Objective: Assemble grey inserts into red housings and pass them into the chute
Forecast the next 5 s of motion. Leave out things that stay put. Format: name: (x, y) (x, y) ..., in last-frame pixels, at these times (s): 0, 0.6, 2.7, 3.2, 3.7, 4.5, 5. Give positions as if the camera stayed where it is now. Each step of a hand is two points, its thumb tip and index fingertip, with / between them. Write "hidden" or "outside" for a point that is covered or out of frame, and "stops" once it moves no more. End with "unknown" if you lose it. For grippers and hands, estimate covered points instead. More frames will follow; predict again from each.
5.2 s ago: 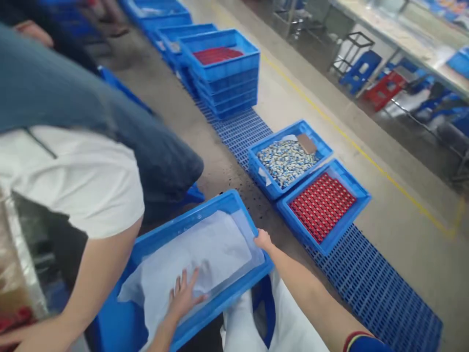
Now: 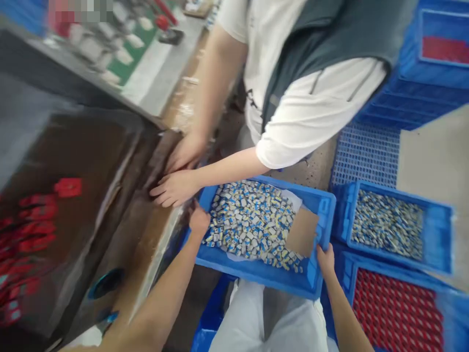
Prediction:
blue crate of grey inserts: (260, 233) (183, 223) stops
blue crate of red housings: (399, 311) (399, 311) (337, 307) (263, 274) (266, 245) (269, 238) (270, 232)
left hand: (209, 211)/(196, 201) (299, 232)/(294, 231) (243, 309)/(247, 313) (207, 334)/(211, 329) (224, 324)/(234, 312) (73, 194)/(74, 182) unknown
right hand: (318, 246)/(322, 244) (345, 293)/(342, 286) unknown

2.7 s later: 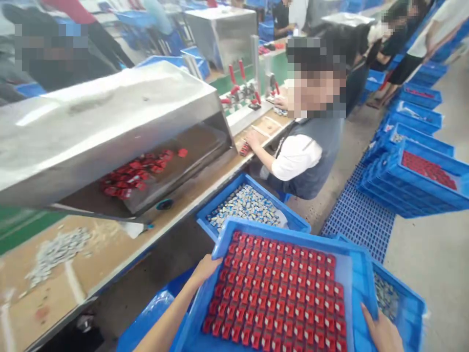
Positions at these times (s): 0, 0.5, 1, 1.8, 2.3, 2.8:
blue crate of red housings: (278, 293) (239, 249) (249, 230) (252, 233) (255, 231) (240, 232)
left hand: (223, 258)/(224, 262) (190, 270)/(192, 271) (202, 271)/(208, 272) (181, 158)/(182, 153) unknown

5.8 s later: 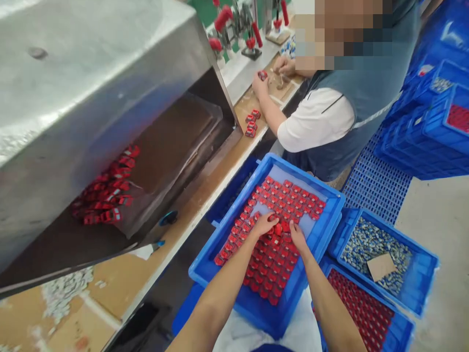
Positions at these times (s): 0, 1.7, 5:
left hand: (277, 218)/(275, 214) (182, 140)/(175, 132) (285, 232)/(282, 228)

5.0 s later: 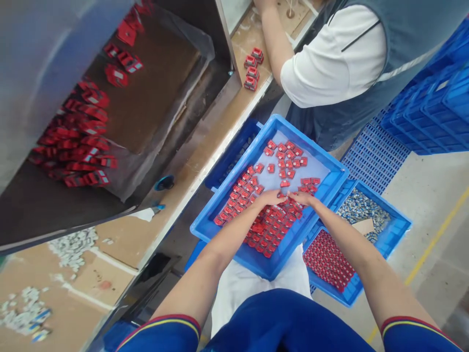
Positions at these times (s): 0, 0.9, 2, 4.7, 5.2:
handful of red housings: (287, 203) (282, 194) hidden hidden hidden
handful of red housings: hidden hidden hidden (257, 218) (202, 152)
left hand: (285, 200)/(282, 196) (284, 188)/(281, 184) (168, 107)/(175, 99) (253, 210)/(253, 206) (175, 146)/(181, 140)
right hand: (287, 195)/(291, 197) (279, 193)/(277, 187) (273, 133)/(265, 141) unknown

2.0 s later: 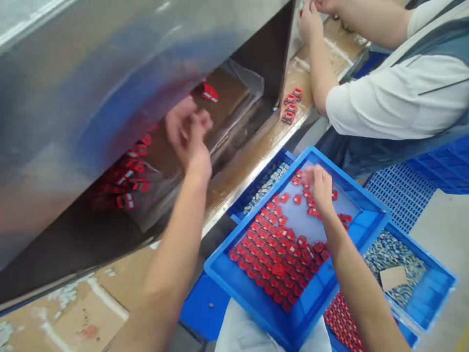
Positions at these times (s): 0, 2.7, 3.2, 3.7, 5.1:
handful of red housings: hidden (282, 258) (241, 184) hidden hidden
left hand: (227, 143)/(231, 134) (279, 248)/(276, 242) (219, 177)/(222, 170) (194, 137)/(199, 132) (258, 249)/(257, 242)

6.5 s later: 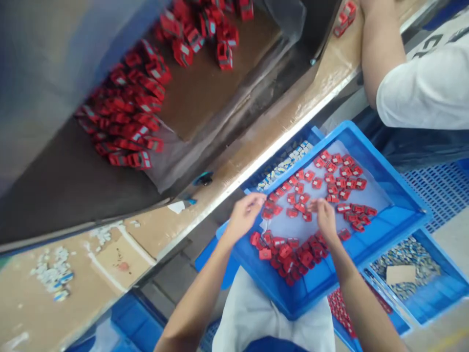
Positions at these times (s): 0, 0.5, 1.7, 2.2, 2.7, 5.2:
handful of red housings: (270, 246) (281, 251) (272, 240) (272, 199) hidden hidden
handful of red housings: hidden hidden hidden hidden (273, 268) (286, 253)
left hand: (259, 197)/(263, 195) (274, 240)/(268, 228) (272, 232)/(270, 226) (260, 197)/(262, 181) unknown
right hand: (320, 196)/(307, 201) (286, 244)/(289, 235) (282, 240)/(281, 232) (284, 204)/(286, 192) (301, 60)/(282, 69) (276, 251)/(275, 242)

